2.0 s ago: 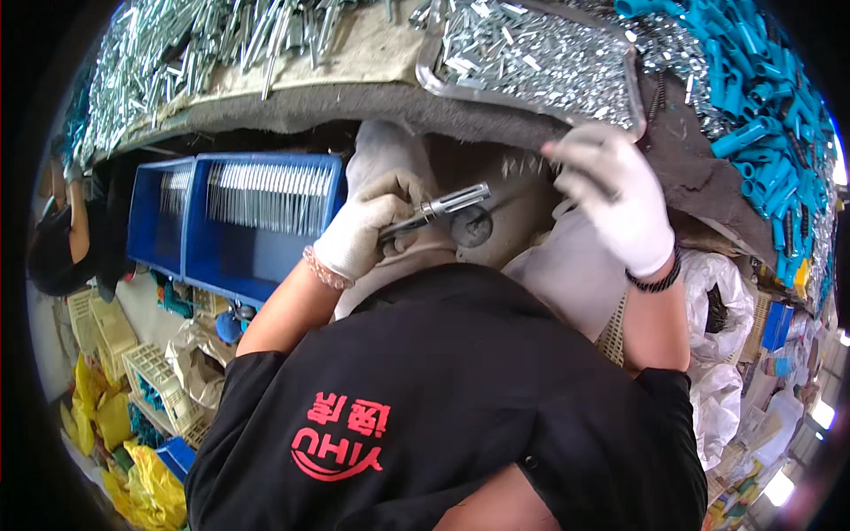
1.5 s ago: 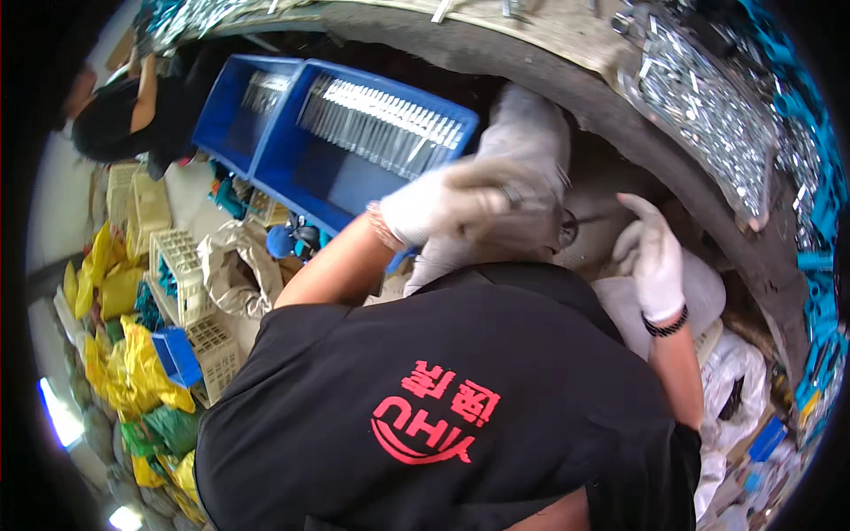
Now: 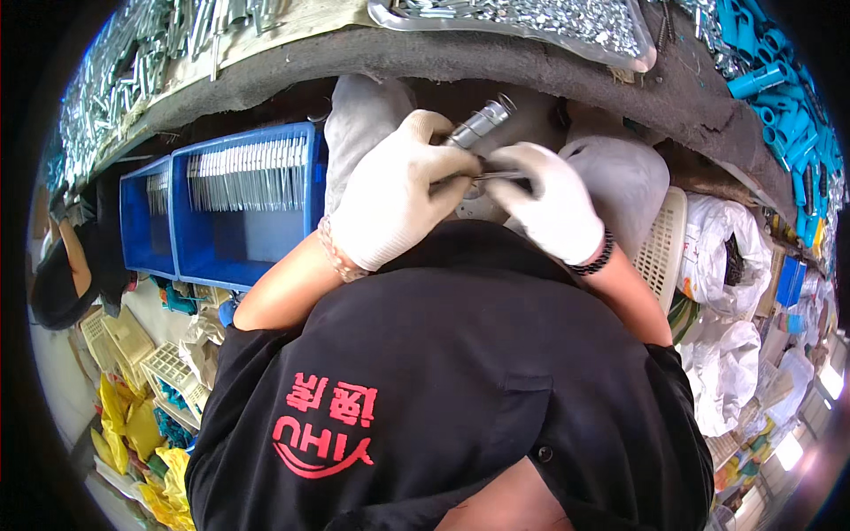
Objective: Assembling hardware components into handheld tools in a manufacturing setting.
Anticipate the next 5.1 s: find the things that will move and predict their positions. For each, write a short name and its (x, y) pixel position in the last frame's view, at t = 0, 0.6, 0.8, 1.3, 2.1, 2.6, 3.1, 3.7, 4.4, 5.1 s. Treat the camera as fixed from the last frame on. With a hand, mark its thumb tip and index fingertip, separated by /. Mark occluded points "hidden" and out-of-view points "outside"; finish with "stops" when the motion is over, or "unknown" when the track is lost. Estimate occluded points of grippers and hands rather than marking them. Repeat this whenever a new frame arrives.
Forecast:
silver metal tube assembly: (467, 134) (451, 184) (448, 181) (464, 194) (489, 175) (469, 178) (418, 187) (414, 223) (370, 222) (373, 228)
coil spring: (503, 106) (504, 168) (495, 156) (515, 181) (517, 166) (518, 155) (482, 148) hidden hidden hidden
thin metal plunger rod: (502, 175) (552, 166) (568, 155) (542, 174) (545, 160) (525, 153) (492, 144) hidden hidden hidden
teal plastic tool housing: (757, 81) (757, 81) (757, 81) (757, 81) (757, 81) (756, 81) (575, 139) (485, 203) (421, 143) (429, 156)
left hand: (454, 181)/(465, 159) (435, 208)/(440, 174) (432, 211)/(435, 177) (450, 209)/(451, 186) (472, 194)/(460, 175) (444, 195)/(446, 177) (399, 173)/(403, 177) (432, 184)/(442, 175) (396, 155)/(432, 147) (407, 163)/(438, 172)
right hand: (497, 184)/(497, 162) (565, 163)/(572, 156) (581, 154)/(589, 149) (527, 177)/(538, 172) (550, 149)/(547, 149) (765, 75)/(773, 89) (610, 128)/(617, 108) (498, 196)/(500, 181) outside (459, 137)/(457, 122)

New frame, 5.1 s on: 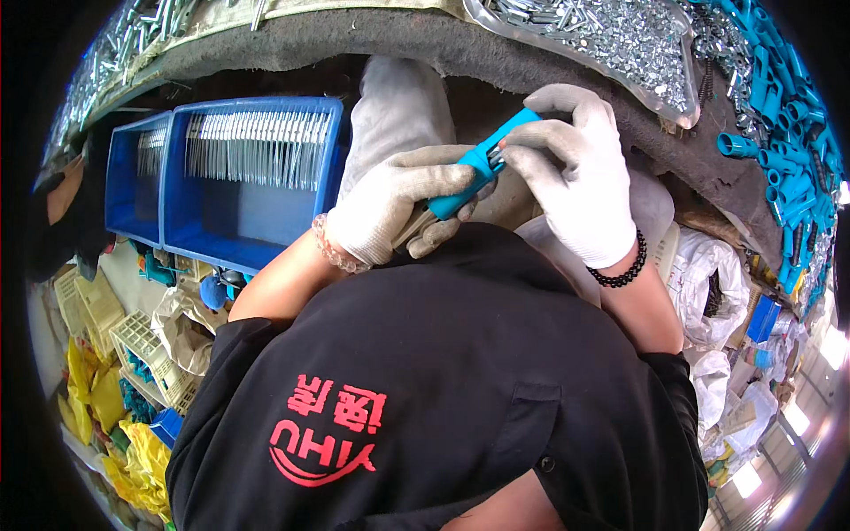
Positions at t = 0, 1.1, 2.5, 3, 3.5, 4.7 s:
silver metal tube assembly: (414, 227) (471, 218) (566, 118) (465, 232) (460, 239) (424, 214)
teal plastic tool housing: (483, 163) (573, 140) (588, 118) (551, 130) (562, 137) (509, 120)
left hand: (467, 168)/(486, 181) (544, 154)/(536, 110) (575, 166)/(564, 94) (502, 86)/(547, 162) (505, 92)/(559, 169) (485, 115)/(500, 137)
right hand: (520, 152)/(523, 138) (664, 81)/(665, 70) (576, 144)/(587, 134) (567, 145)/(571, 131) (553, 153)/(569, 132) (646, 89)/(655, 38)

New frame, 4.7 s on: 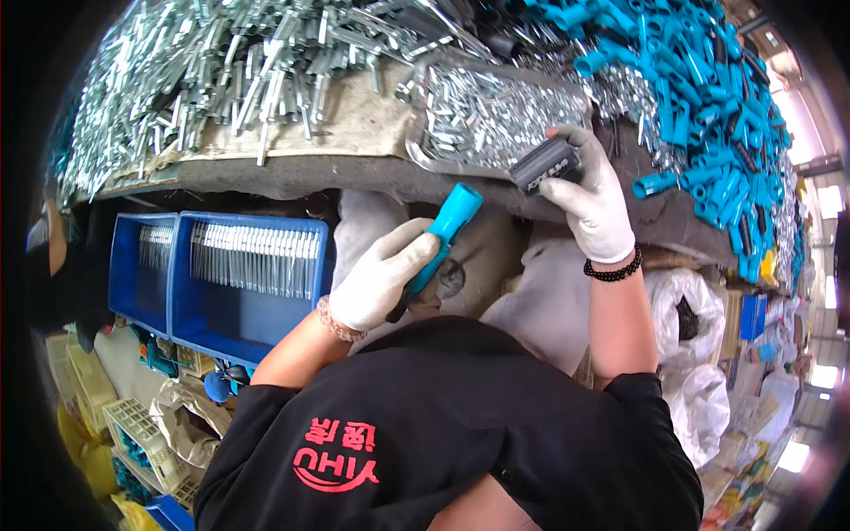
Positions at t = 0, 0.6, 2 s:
teal plastic tool housing: (442, 236) (508, 280) (486, 261)
black grip sleeve: (545, 163) (514, 273) (495, 260)
left hand: (431, 232)/(446, 243) (491, 286)/(510, 274) (492, 288)/(491, 258)
right hand: (544, 180)/(549, 133) (527, 285)/(529, 230) (527, 259)/(530, 242)

